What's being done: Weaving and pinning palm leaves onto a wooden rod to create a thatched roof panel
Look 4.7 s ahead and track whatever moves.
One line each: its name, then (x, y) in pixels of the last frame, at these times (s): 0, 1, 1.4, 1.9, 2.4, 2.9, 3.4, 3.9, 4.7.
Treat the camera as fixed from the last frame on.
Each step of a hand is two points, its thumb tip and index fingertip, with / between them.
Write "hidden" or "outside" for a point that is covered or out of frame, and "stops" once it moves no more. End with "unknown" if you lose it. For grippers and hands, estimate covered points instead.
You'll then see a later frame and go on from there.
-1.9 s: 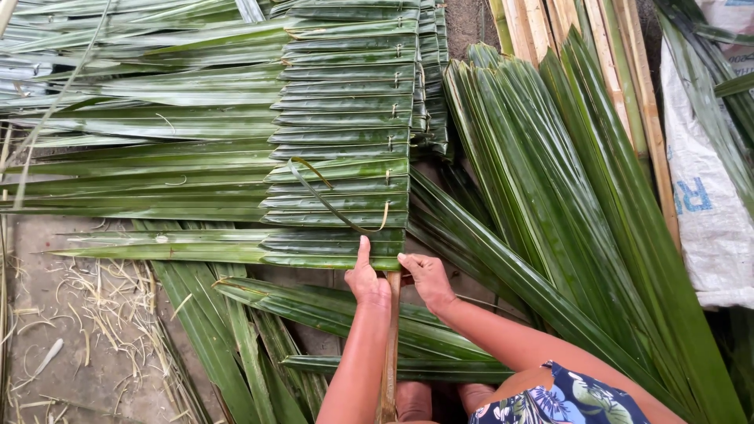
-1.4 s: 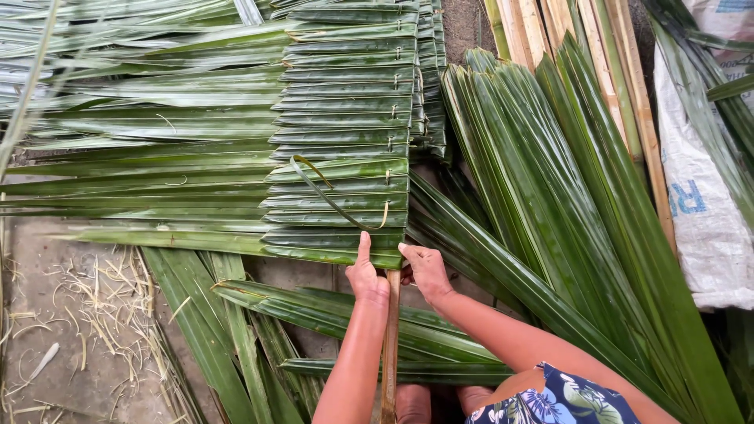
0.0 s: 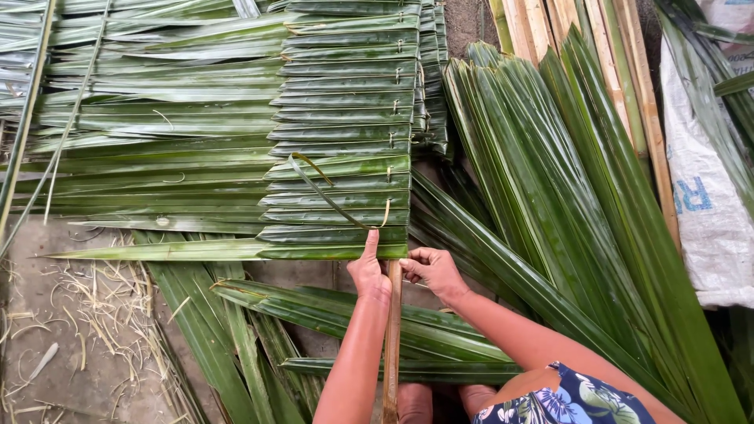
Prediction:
thin stitching strip: (324, 198) (324, 198) (335, 198) (337, 199) (337, 198) (341, 196) (342, 208) (425, 199) (414, 236)
folded pale-tipped palm leaf: (271, 250) (256, 245) (253, 247) (251, 250) (251, 245) (247, 242) (246, 247) (247, 240) (246, 240)
right hand: (402, 262)/(403, 260) (385, 227)/(397, 229) (382, 229)/(392, 233) (406, 215)/(407, 214) (387, 217)/(390, 217) (399, 177)/(404, 163) (323, 187)/(324, 181) (372, 156)/(376, 158) (380, 216)/(384, 219)

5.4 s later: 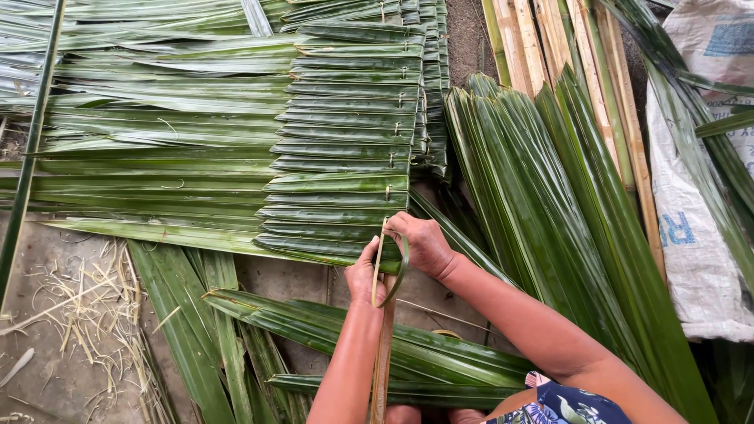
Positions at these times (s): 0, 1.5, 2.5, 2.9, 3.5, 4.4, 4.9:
thin stitching strip: (404, 253) (380, 247) (376, 248) (349, 242) (345, 252) (359, 256) (361, 257)
left hand: (378, 240)/(372, 243) (379, 249)/(375, 258) (378, 240)/(371, 249) (380, 234)/(366, 256) (375, 235)/(365, 252) (378, 229)/(371, 245) (381, 245)/(363, 241)
right hand: (385, 229)/(390, 235) (389, 242)/(397, 241) (402, 224)/(402, 222) (390, 240)/(389, 234) (395, 245)/(396, 252) (389, 243)/(393, 248) (389, 240)/(395, 247)

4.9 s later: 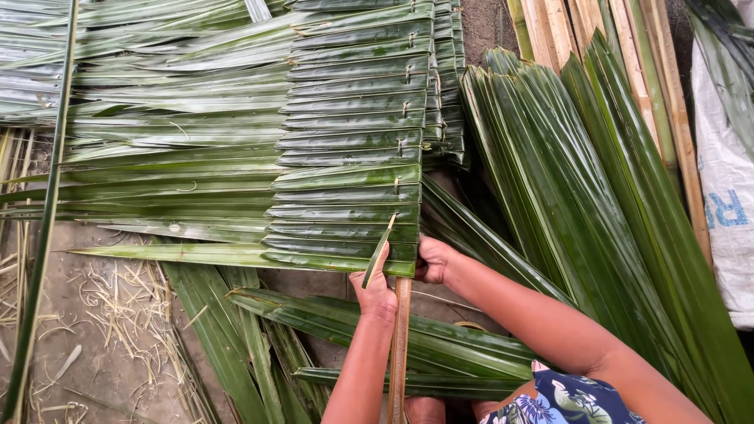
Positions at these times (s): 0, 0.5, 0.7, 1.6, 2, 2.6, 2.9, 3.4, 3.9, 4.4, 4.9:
palm thatch panel on wooden rod: (351, 139) (353, 141) (353, 139) (361, 161) (360, 158) (360, 159) (358, 158) (358, 162) (358, 153) (367, 145) (366, 141)
thin stitching strip: (376, 256) (381, 258) (389, 255) (377, 377) (406, 269) (391, 240) (374, 257) (371, 247) (366, 267) (372, 235) (352, 258)
folded pale-tipped palm leaf: (259, 256) (262, 258) (265, 256) (276, 257) (279, 255) (277, 258) (274, 257) (273, 261) (276, 260) (281, 252) (273, 253)
left hand: (394, 245)/(375, 241) (394, 246)/(383, 246) (395, 244)/(385, 246) (397, 248)/(396, 268) (386, 251)/(389, 256) (386, 239)/(380, 249) (386, 243)/(379, 250) (383, 244)/(379, 251) (395, 255)/(429, 271) (410, 252)/(442, 261) (373, 277)/(419, 300)
right hand: (403, 238)/(409, 245) (405, 239)/(401, 248) (418, 251)/(411, 253) outside/(383, 418) (391, 179)/(385, 167) (359, 243)/(357, 239) (357, 244)/(356, 242) (359, 245)/(357, 241) (375, 299)/(378, 304) (381, 285)/(397, 314) (503, 307)/(501, 286)

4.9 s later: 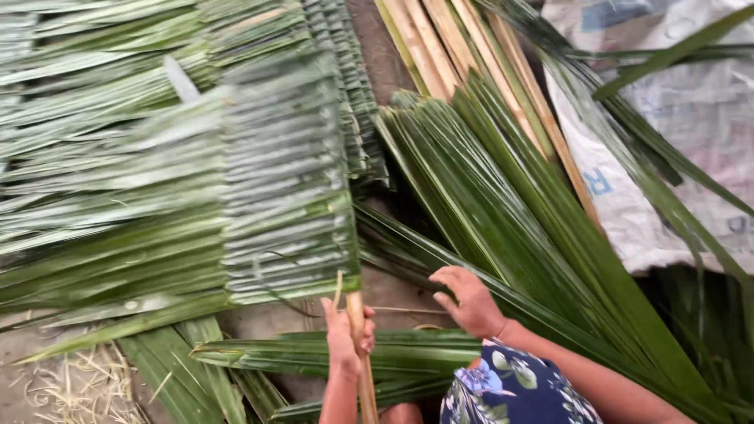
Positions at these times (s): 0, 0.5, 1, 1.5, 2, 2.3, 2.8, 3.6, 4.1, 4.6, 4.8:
long green palm leaf: (524, 309) (552, 321) (563, 338) (531, 341) (523, 326) (513, 318) (479, 302) (485, 320) (451, 339) (440, 296) (434, 290)
long green palm leaf: hidden hidden hidden (540, 275) (531, 261) (536, 283) (480, 269) (489, 283) (451, 295) (446, 279) (441, 276)
left hand: (321, 300)/(368, 310) (312, 319)/(327, 314) (439, 308)/(438, 285) (423, 295)/(417, 300) (418, 286)/(418, 294) (418, 276)/(411, 280) (427, 262)/(422, 266) (451, 271)/(442, 272) (372, 295)/(354, 287) (312, 306)/(312, 321) (316, 300)/(314, 312)
right hand: (437, 293)/(432, 276) (471, 294)/(479, 261) (487, 334)/(488, 293) (496, 246)/(494, 230) (476, 218)/(486, 199) (479, 223)/(485, 204) (484, 286)/(482, 273) (481, 301)/(482, 295) (431, 301)/(432, 293) (361, 302)/(364, 296) (363, 293)/(366, 287)

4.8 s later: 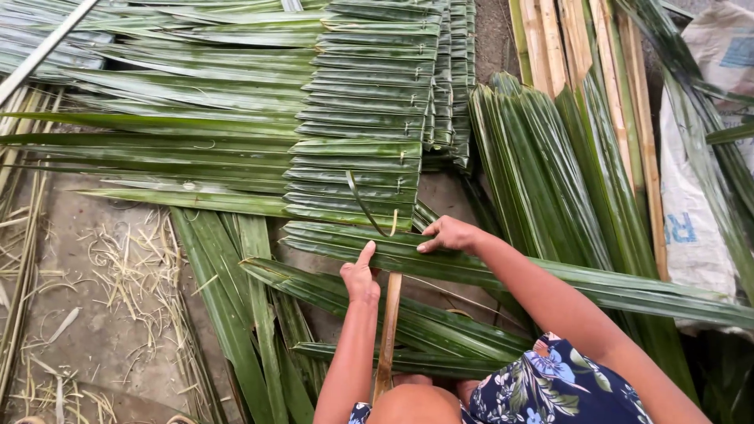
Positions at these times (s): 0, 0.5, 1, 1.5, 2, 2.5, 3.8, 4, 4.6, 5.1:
long green palm leaf: (495, 272) (494, 273) (496, 270) (498, 274) (504, 268) (507, 271) (505, 268) (501, 268) (484, 174) (272, 234)
long green palm leaf: (501, 261) (499, 261) (502, 259) (502, 261) (510, 259) (507, 258) (505, 258) (501, 258) (484, 165) (271, 215)
left hand: (372, 242)/(364, 252) (374, 240)/(366, 249) (388, 241)/(381, 242) (392, 240)/(382, 239) (391, 239)/(380, 238) (390, 239)/(379, 239) (386, 238)/(379, 242) (385, 237)/(379, 243) (377, 240)/(400, 256) (215, 245)/(190, 248)
right hand: (419, 251)/(422, 247) (418, 250)/(420, 246) (415, 249)/(417, 245) (416, 249)/(419, 245) (416, 241)/(421, 227) (421, 269)/(423, 245) (403, 247)/(414, 239) (395, 241)/(403, 237) (392, 237)/(395, 230) (399, 238)/(403, 231)

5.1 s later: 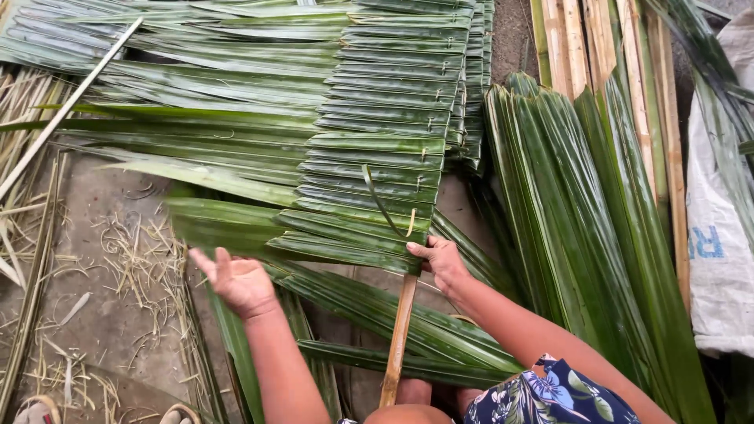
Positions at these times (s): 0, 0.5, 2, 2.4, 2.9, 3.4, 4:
long green palm leaf: (277, 220) (285, 222) (284, 237) (283, 235) (284, 236) (287, 228) (289, 214)
left hand: (218, 250)/(193, 252) (402, 250)/(396, 254) (393, 241)/(381, 243) (397, 244)/(384, 246) (400, 244)/(386, 246) (393, 241)/(385, 245) (394, 228)/(387, 235)
right hand: (406, 247)/(411, 241) (404, 244)/(410, 238) (404, 250)/(406, 245) (415, 238)/(429, 234) (428, 234)/(428, 232) (418, 261)/(414, 277) (421, 243)/(416, 264)

